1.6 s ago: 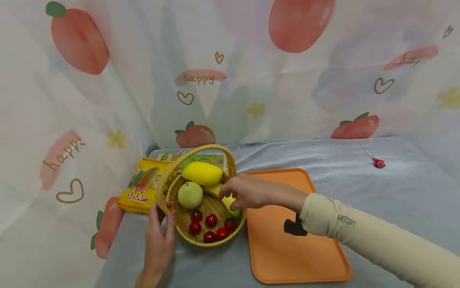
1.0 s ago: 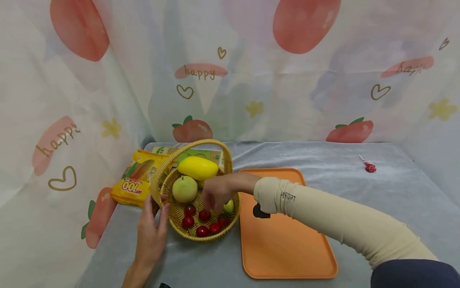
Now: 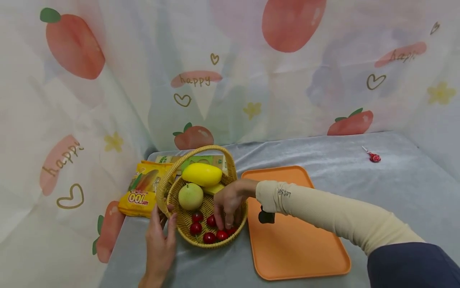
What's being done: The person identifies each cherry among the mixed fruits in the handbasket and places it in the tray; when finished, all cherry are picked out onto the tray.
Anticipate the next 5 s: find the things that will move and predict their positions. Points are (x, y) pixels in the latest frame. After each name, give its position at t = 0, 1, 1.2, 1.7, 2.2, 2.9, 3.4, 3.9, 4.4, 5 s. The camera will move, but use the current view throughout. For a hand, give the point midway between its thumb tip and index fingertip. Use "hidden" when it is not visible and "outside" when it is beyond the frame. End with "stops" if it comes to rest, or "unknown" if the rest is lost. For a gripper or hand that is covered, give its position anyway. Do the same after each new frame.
dark red cherry: (231, 230) hidden hidden hidden hidden (250, 196) (269, 211) (262, 230) stops
right hand: (234, 227) (233, 232) (233, 230) (234, 227) (234, 220) (255, 196) (275, 211) (268, 230) (266, 227) (257, 199)

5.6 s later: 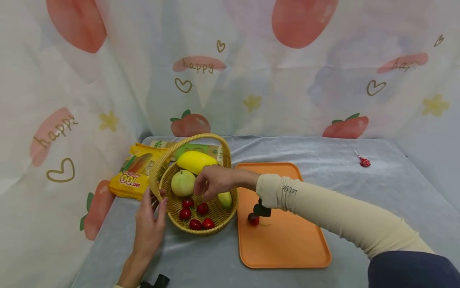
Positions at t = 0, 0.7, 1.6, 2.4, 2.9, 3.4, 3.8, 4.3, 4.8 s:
red cherry: (202, 209) (202, 209) (202, 202) (248, 193) (270, 202) (269, 213) stops
right hand: (209, 198) (207, 206) (210, 204) (255, 195) (276, 203) (275, 215) (273, 217) (270, 200) (225, 200)

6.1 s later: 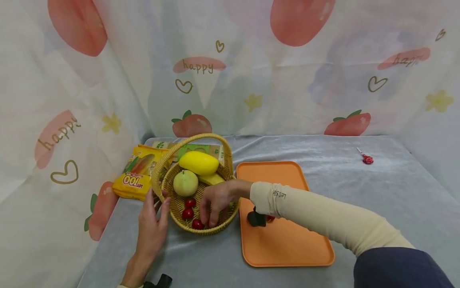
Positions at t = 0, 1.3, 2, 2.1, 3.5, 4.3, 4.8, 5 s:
red cherry: (210, 222) (264, 197) (283, 206) (283, 208) (285, 214) stops
red cherry: (197, 224) (197, 224) (197, 224) (197, 224) (197, 224) (197, 224) (199, 222) (206, 220)
right hand: (217, 224) (270, 198) (289, 208) (288, 209) (220, 199) (203, 221) (208, 225) (212, 222)

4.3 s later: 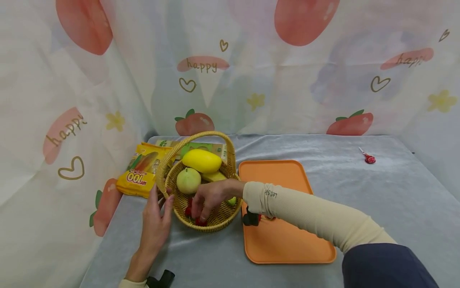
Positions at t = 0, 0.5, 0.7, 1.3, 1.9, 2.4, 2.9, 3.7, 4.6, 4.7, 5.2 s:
red cherry: (201, 222) (203, 220) (209, 217) (231, 198) (276, 189) (302, 198) (303, 208) (306, 206) stops
right hand: (207, 218) (211, 222) (215, 219) (236, 200) (281, 189) (307, 197) (307, 207) (280, 192) (194, 208) (194, 211) (201, 220)

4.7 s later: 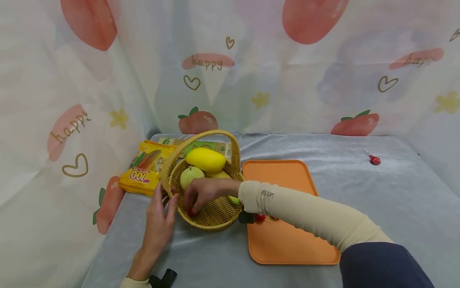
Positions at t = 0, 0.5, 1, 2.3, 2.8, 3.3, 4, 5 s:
red cherry: (193, 211) (198, 210) (203, 210) (264, 182) (255, 188) (254, 188) (261, 185) (261, 185)
right hand: (198, 210) (205, 220) (211, 214) (269, 184) (261, 191) (260, 191) (258, 179) (203, 203)

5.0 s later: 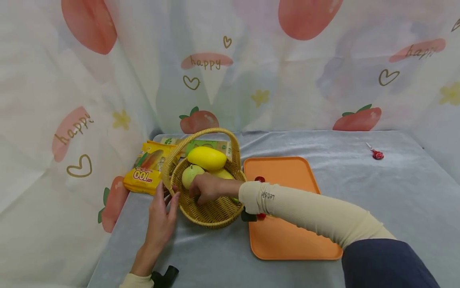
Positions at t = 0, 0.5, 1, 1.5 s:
dark red cherry: (197, 199) (217, 189) (239, 178) (277, 173)
right hand: (204, 200) (210, 207) (244, 184) (281, 175)

